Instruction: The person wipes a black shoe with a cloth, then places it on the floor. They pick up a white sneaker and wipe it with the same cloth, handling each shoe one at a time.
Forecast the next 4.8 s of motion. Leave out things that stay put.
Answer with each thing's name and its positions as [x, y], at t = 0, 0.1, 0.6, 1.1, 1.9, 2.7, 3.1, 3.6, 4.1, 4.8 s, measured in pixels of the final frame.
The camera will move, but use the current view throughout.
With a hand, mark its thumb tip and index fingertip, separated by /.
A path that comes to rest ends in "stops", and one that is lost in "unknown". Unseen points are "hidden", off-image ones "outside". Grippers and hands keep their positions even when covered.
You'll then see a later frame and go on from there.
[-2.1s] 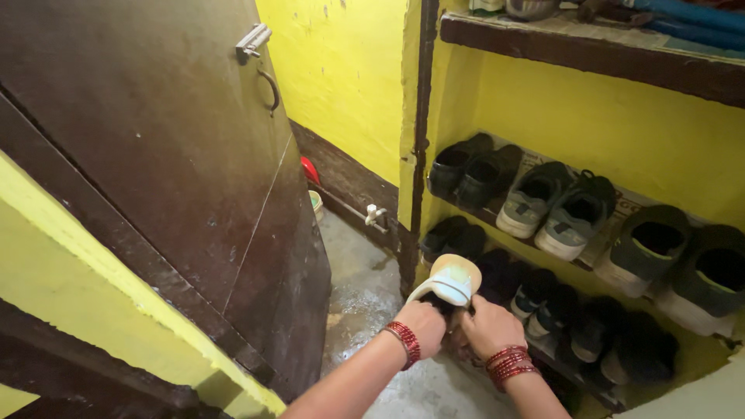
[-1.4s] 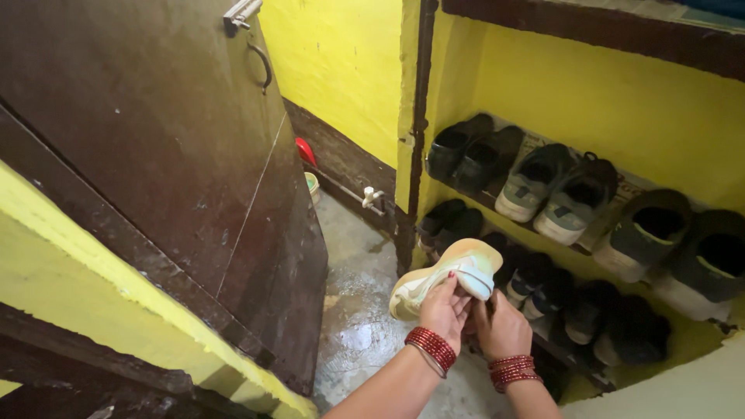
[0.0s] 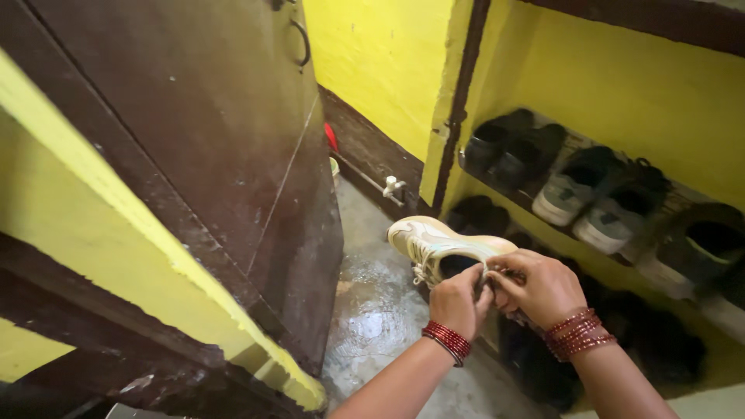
white sneaker: [448, 251] [437, 250] [383, 235] [373, 235] [393, 266] [399, 276] [395, 278] [392, 277] [394, 271] [400, 287]
pink and grey cloth: [510, 307] [496, 302] [426, 274] [411, 268] [425, 277] [428, 285] [421, 285] [481, 275] [440, 306] [446, 314]
left hand: [490, 285]/[486, 269] [480, 282]/[477, 270] [415, 265]/[411, 256] [391, 257]/[391, 245] [400, 267]/[401, 256] [396, 272]/[398, 262] [394, 275]/[393, 268] [387, 276]/[390, 266] [392, 286]/[392, 284] [407, 258]/[409, 258]
right hand: [495, 277]/[494, 266] [485, 274]/[484, 266] [429, 247]/[434, 243] [402, 245]/[398, 238] [412, 254]/[410, 250] [410, 264]/[408, 260] [408, 261]/[409, 259] [484, 238]/[477, 254] [429, 264]/[426, 282] [422, 281]/[418, 289]

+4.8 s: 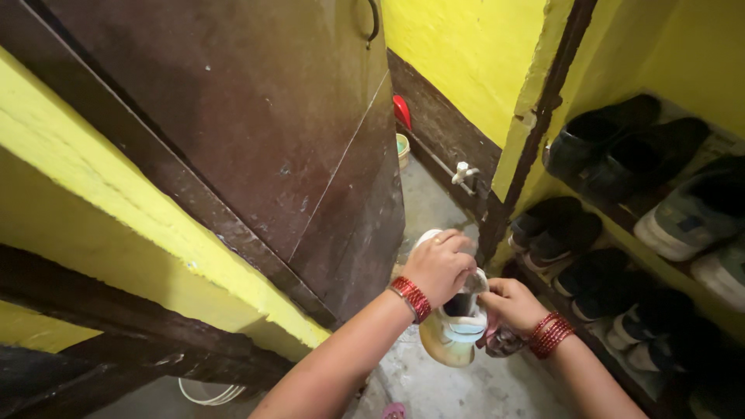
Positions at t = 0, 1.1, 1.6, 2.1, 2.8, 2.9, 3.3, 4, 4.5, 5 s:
white sneaker: [452, 300] [447, 294] [448, 293] [459, 287] [472, 274] [475, 272] [470, 272] [469, 273] [482, 268] [486, 263]
pink and grey cloth: [502, 339] [496, 330] [496, 332] [503, 331] [507, 329] [506, 327] [499, 328] [497, 327] [512, 327] [511, 322]
left hand: [465, 272]/[468, 272] [456, 283]/[456, 275] [456, 272]/[458, 274] [416, 258]/[417, 259] [442, 282]/[434, 270] [458, 285]/[453, 276] [466, 274]/[470, 265] [474, 261]/[473, 259] [399, 276]/[401, 263] [438, 276]/[440, 259]
right hand: [479, 295]/[472, 302] [472, 284]/[467, 292] [473, 287]/[469, 295] [488, 285]/[484, 296] [499, 283]/[496, 288] [498, 283]/[498, 286] [492, 282]/[495, 278] [494, 280]/[493, 284] [510, 280]/[510, 283] [512, 277]/[515, 277]

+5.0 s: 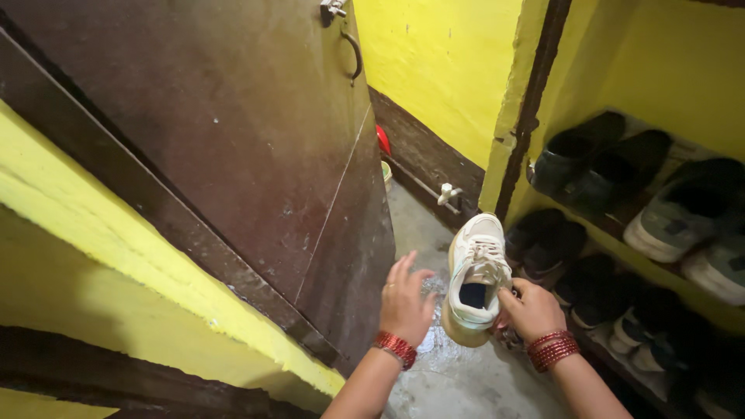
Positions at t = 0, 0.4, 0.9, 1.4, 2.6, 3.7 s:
white sneaker: [476, 279] [476, 276] [470, 288] [469, 291] [468, 288] [466, 265]
left hand: [431, 297]/[431, 279] [465, 277]/[465, 272] [466, 263]/[462, 261] [463, 262]/[462, 257] [468, 253]/[464, 251] [459, 283]/[458, 269]
right hand: [502, 290]/[505, 289] [498, 287]/[500, 284] [497, 289]/[496, 295] [497, 287]/[498, 299] [494, 281]/[493, 297] [492, 278]/[495, 277]

